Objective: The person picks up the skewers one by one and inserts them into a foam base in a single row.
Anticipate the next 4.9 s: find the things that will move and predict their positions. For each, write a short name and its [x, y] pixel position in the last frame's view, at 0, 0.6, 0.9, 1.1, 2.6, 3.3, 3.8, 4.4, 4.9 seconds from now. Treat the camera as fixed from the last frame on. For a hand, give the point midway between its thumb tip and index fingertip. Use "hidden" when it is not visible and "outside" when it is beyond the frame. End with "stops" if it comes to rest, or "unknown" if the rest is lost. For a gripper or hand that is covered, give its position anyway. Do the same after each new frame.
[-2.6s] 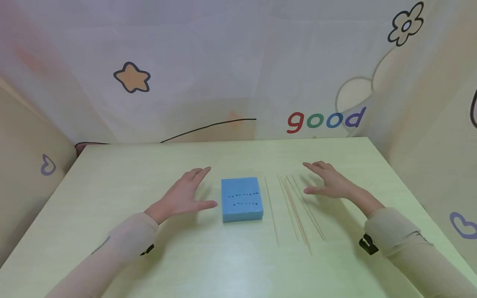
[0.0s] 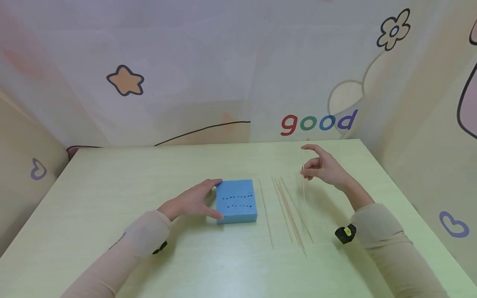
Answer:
thin bamboo skewer: [304, 183] [289, 166] [279, 165] [272, 163] [226, 172] stops
right hand: [299, 158] [289, 151] [280, 153] [274, 152] [229, 164] [226, 167] [228, 167] [259, 170] [277, 177]

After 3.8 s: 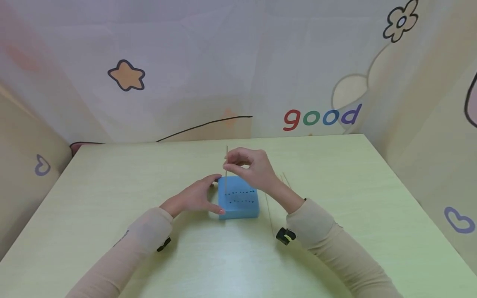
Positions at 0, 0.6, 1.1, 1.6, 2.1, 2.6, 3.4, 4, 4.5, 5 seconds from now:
thin bamboo skewer: [299, 206] [299, 206] [299, 206] [299, 206] [299, 206] [299, 206] [301, 202] [304, 178] [301, 169] [294, 166]
right hand: [230, 163] [261, 166] [279, 173] [287, 176] [286, 179] [285, 181] [291, 175] [299, 162] [297, 154] [291, 161]

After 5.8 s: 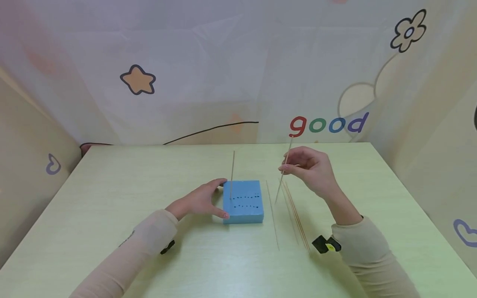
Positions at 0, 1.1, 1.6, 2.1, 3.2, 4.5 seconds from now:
thin bamboo skewer: [284, 170] [242, 173] [238, 174] [236, 176] stops
right hand: [283, 161] [242, 169] [239, 170] [238, 171] [263, 170] [286, 184]

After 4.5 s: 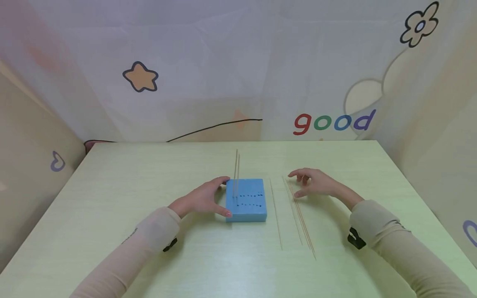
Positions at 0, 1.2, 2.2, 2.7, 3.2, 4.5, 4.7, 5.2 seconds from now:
thin bamboo skewer: [300, 215] [302, 214] [312, 187] [310, 172] [307, 168] [264, 167] [257, 168] [248, 169]
right hand: [290, 183] [293, 187] [305, 169] [306, 157] [304, 163] [265, 161] [259, 162] [250, 165]

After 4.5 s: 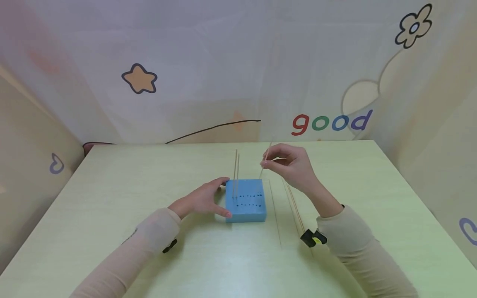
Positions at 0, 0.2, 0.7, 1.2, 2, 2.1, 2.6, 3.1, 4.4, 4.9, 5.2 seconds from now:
thin bamboo skewer: [263, 167] [256, 168] [247, 169] [245, 171] [241, 177] stops
right hand: [264, 160] [258, 162] [249, 165] [245, 166] [243, 173] [244, 172] [266, 169] [284, 174] [290, 192] [291, 192] [294, 193]

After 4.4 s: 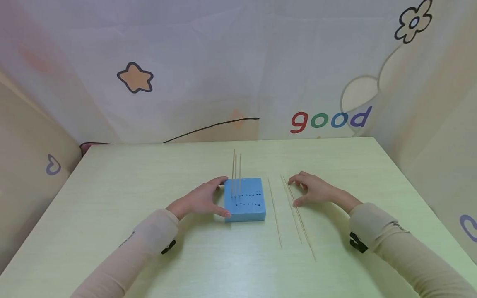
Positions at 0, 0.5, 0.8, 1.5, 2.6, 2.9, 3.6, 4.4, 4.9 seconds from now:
thin bamboo skewer: [300, 219] [301, 220] [300, 221] [305, 203] [313, 168] [314, 164] [299, 166] [278, 168] [259, 166]
right hand: [289, 191] [290, 191] [293, 192] [299, 177] [310, 159] [310, 153] [299, 152] [280, 153] [260, 156]

